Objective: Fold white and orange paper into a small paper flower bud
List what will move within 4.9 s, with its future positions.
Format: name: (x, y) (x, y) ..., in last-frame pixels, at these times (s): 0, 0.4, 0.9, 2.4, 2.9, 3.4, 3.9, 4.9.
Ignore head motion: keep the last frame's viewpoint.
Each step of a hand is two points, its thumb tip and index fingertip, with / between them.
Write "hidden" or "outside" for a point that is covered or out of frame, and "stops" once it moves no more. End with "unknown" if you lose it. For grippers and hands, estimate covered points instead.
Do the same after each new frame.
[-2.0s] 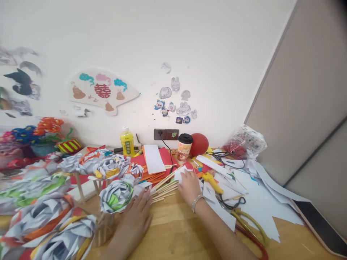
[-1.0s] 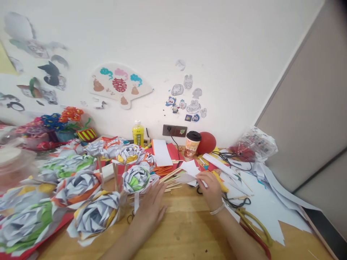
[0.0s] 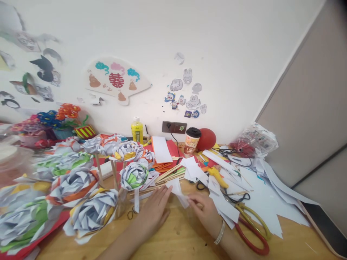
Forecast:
small white paper rectangle for folding: (178, 193) (180, 198) (182, 199) (179, 214) (181, 214) (181, 211) (181, 211) (184, 211)
white paper offcut: (197, 173) (198, 161) (188, 174) stops
left hand: (164, 208)/(172, 188) (165, 207)/(174, 198) (166, 208)/(178, 202) (175, 217)/(178, 210) (179, 229)/(184, 222) (179, 235)/(184, 222) (179, 233)/(185, 219) (179, 233)/(185, 215)
right hand: (189, 199)/(185, 202) (208, 168)/(206, 165) (189, 219)/(186, 204) (185, 216)/(183, 216) (189, 215)/(189, 217) (190, 209)/(189, 212) (189, 209)/(189, 212) (203, 214)/(201, 212)

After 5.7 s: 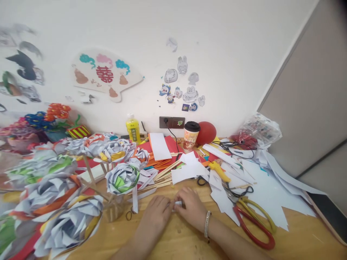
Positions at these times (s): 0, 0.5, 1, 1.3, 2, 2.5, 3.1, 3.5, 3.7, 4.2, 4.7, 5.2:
left hand: (171, 208)/(174, 205) (173, 209)/(172, 212) (172, 213)/(169, 220) (170, 216)/(170, 224) (172, 220)/(173, 222) (171, 213)/(171, 218) (173, 211)/(168, 215) (172, 211)/(168, 214) (172, 211)/(168, 214) (172, 211)/(168, 214) (172, 211)/(168, 214) (165, 209)/(164, 208)
right hand: (177, 205)/(177, 204) (182, 211)/(174, 217) (178, 210)/(175, 218) (180, 217)/(178, 218) (176, 216)/(178, 217) (178, 213)/(178, 213) (179, 211)/(179, 211) (177, 220)/(179, 211) (177, 218)/(178, 212) (177, 218)/(178, 210) (183, 206)/(177, 207) (179, 211)/(177, 207)

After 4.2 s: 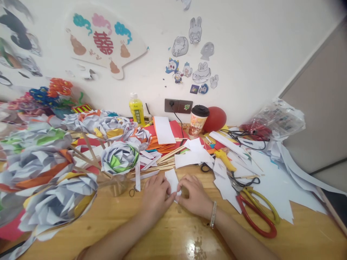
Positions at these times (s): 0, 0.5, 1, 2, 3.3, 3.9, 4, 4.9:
left hand: (173, 193)/(169, 195) (173, 192)/(169, 194) (167, 190)/(165, 189) (163, 188)/(170, 189) (171, 197)/(173, 200) (170, 199)/(172, 202) (170, 198)/(171, 201) (170, 193)/(171, 197)
right hand: (177, 199)/(179, 192) (184, 189)/(178, 189) (180, 193)/(178, 189) (176, 197)/(174, 191) (176, 197)/(175, 197) (175, 202)/(174, 203) (176, 201)/(174, 201) (177, 193)/(178, 194)

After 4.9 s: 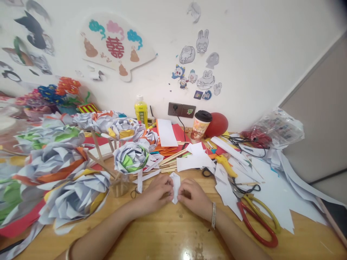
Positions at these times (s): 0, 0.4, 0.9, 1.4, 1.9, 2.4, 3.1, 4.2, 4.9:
left hand: (172, 195)/(173, 199) (174, 195)/(174, 196) (173, 196)/(172, 192) (173, 196)/(172, 193) (171, 197)/(171, 198) (170, 195)/(170, 199) (170, 196)/(170, 201) (167, 196)/(170, 192) (164, 184)/(171, 179)
right hand: (179, 196)/(179, 198) (180, 193)/(180, 196) (176, 195)/(179, 196) (182, 193)/(178, 191) (177, 198)/(178, 191) (176, 198)/(178, 191) (176, 200)/(178, 192) (177, 199)/(177, 191) (174, 206)/(176, 195)

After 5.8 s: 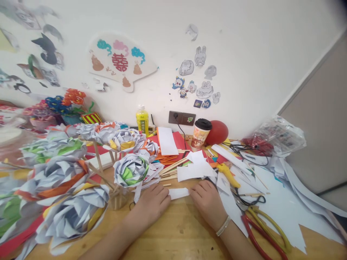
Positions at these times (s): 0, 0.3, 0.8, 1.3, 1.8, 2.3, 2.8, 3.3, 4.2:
left hand: (168, 198)/(167, 203) (168, 197)/(166, 202) (168, 192)/(166, 198) (173, 199)/(179, 195) (160, 201)/(170, 195) (164, 201)/(171, 192) (172, 212)/(180, 199) (160, 193)/(163, 197) (165, 194)/(167, 196)
right hand: (192, 191)/(189, 196) (189, 195)/(187, 201) (188, 195)/(189, 198) (184, 194)/(188, 198) (190, 195)/(189, 194) (193, 195)/(182, 197) (192, 196)/(182, 196) (185, 195)/(180, 198) (181, 194)/(181, 198)

